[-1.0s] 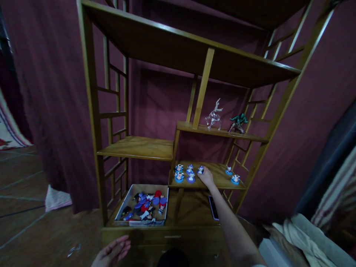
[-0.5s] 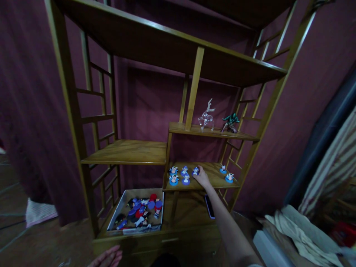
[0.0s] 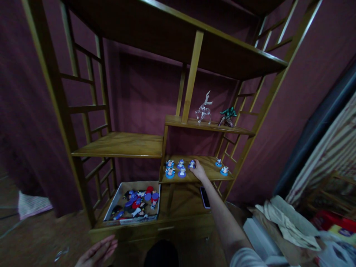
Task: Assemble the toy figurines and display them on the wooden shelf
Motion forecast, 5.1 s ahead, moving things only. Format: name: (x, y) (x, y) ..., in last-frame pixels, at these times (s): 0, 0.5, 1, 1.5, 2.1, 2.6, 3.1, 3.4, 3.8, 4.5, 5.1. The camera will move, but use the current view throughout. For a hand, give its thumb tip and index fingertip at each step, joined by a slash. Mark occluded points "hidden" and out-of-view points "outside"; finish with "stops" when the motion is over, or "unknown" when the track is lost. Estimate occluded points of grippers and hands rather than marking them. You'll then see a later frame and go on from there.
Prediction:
small white and purple duck figurine: hidden hidden hidden hidden hidden hidden hidden hidden (148, 197) (145, 199) (139, 207)
left hand: (109, 246)/(112, 239) (109, 247)/(112, 240) (109, 249)/(112, 240) (107, 249)/(111, 241) (95, 252)/(95, 245) (121, 207)/(120, 204) (117, 202)/(117, 198) (118, 200)/(118, 196) (121, 200)/(122, 196) (122, 201)/(123, 197) (132, 213)/(131, 208)
right hand: (191, 169)/(193, 160) (191, 169)/(193, 160) (191, 170)/(192, 161) (192, 170)/(192, 161) (198, 167)/(202, 161) (152, 213)/(148, 210) (139, 205)/(135, 201) (141, 199)/(139, 197) (149, 192)/(149, 192) (148, 199)/(146, 195) (137, 210)/(138, 206)

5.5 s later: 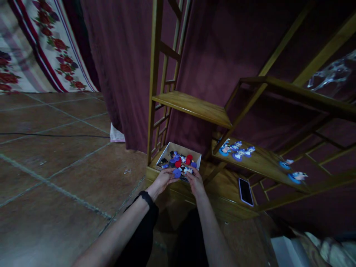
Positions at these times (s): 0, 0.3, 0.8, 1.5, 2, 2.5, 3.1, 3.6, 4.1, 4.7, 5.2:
small white and purple duck figurine: (188, 171) (181, 180) (178, 182) (179, 182) (178, 185) (179, 186) (178, 187) (178, 187) (177, 187) (172, 178) (174, 180)
round purple figurine base: (177, 173) (173, 182) (172, 184) (174, 184) (173, 187) (173, 188) (172, 189) (173, 189) (173, 190) (171, 184) (173, 187)
left hand: (177, 176)/(178, 169) (172, 183)/(174, 180) (171, 183)/(171, 184) (173, 183)/(172, 185) (174, 183)/(171, 187) (175, 185)/(172, 188) (174, 186)/(170, 187) (174, 186)/(172, 188) (176, 184)/(173, 186) (170, 181)/(169, 181) (171, 184)/(170, 182)
right hand: (188, 173)/(189, 168) (180, 182)/(181, 175) (178, 185)/(178, 178) (179, 186)/(177, 180) (177, 187)/(176, 183) (177, 187)/(176, 183) (176, 189)/(174, 185) (177, 188)/(175, 184) (178, 189)/(175, 183) (177, 183)/(174, 181) (176, 184)/(175, 186)

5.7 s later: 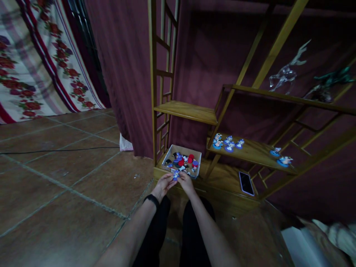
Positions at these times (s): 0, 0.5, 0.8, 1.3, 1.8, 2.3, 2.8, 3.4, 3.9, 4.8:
round purple figurine base: (175, 179) (173, 173) (173, 173) (172, 172) (172, 178) (176, 179) (175, 178) (178, 180) stops
right hand: (177, 178)/(176, 173) (176, 177)/(176, 172) (176, 178)/(175, 172) (175, 177)/(175, 172) (178, 175)/(176, 175) (178, 176)/(179, 177) (178, 175)/(180, 176) (180, 177)/(182, 178) stops

